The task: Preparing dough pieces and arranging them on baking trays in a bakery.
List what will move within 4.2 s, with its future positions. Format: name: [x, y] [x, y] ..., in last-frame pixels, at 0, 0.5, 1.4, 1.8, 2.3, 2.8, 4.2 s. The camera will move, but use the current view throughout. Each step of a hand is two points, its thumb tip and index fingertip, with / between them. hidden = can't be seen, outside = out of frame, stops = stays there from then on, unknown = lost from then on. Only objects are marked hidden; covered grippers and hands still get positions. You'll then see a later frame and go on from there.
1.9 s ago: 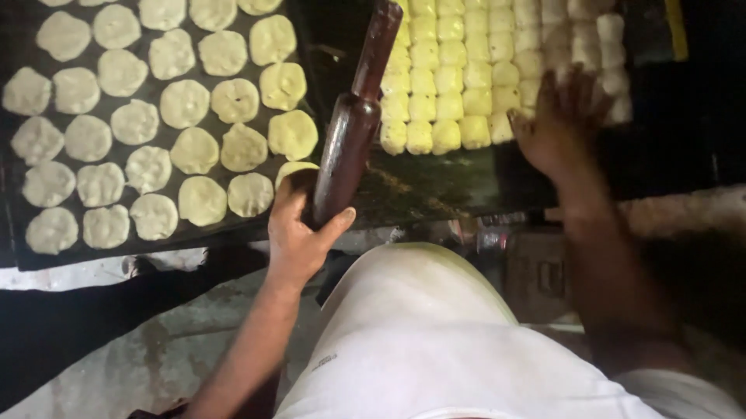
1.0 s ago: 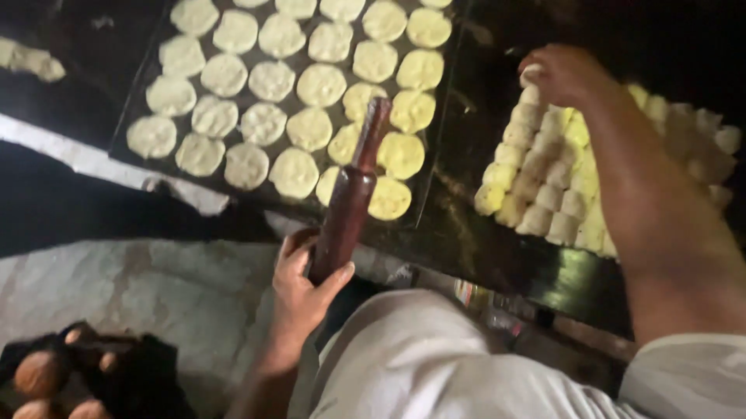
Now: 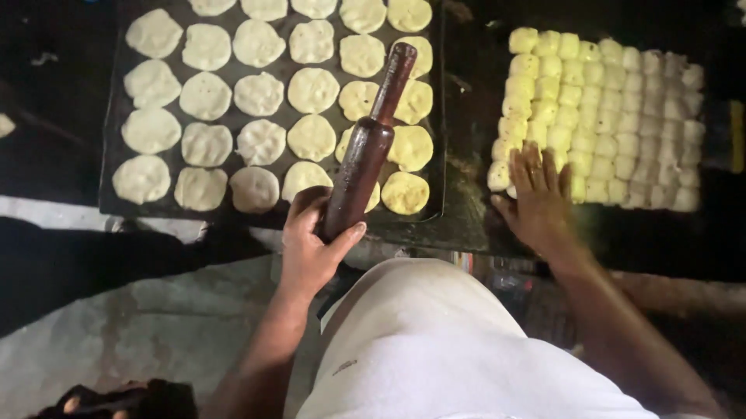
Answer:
dark wooden rolling pin: [360, 169] [402, 175] [594, 240] [625, 221] [562, 283] [386, 245] [317, 232]
pale dough piece: [499, 177] [497, 170] [616, 253] [616, 253] [600, 247] [621, 287] hidden
left hand: [362, 229]/[338, 201] [391, 230]/[373, 197] [545, 250]/[558, 210] [613, 234]/[594, 196] [515, 275]/[554, 249] [361, 272]/[338, 234] [300, 266]/[271, 233]
right hand: [494, 197]/[517, 149] [501, 181]/[492, 162] [655, 286]/[649, 268] [713, 232]/[707, 221] [610, 243]/[619, 229] [613, 264]/[618, 239] [575, 188]/[575, 168]

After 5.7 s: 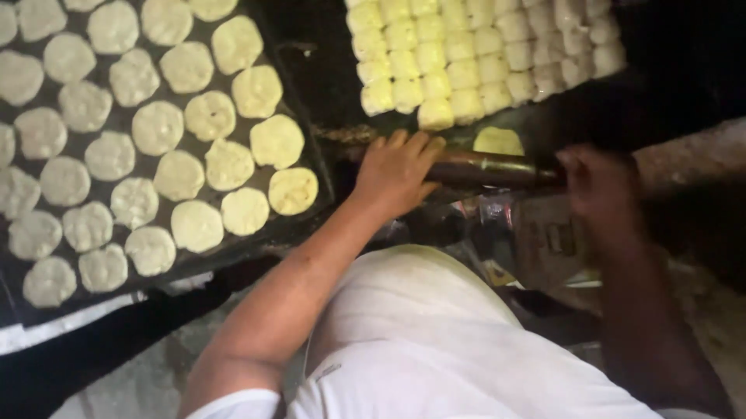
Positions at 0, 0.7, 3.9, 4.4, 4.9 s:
dark wooden rolling pin: [466, 168] [214, 267] [150, 332] [189, 353] [152, 365]
pale dough piece: [498, 144] [467, 136] hidden hidden hidden
left hand: [433, 190]/[441, 139] [208, 304]/[158, 277] [199, 360]/[209, 335] [224, 387]/[230, 349] [197, 396]/[180, 369]
right hand: [577, 150]/[574, 143] [492, 113]/[492, 108] unknown

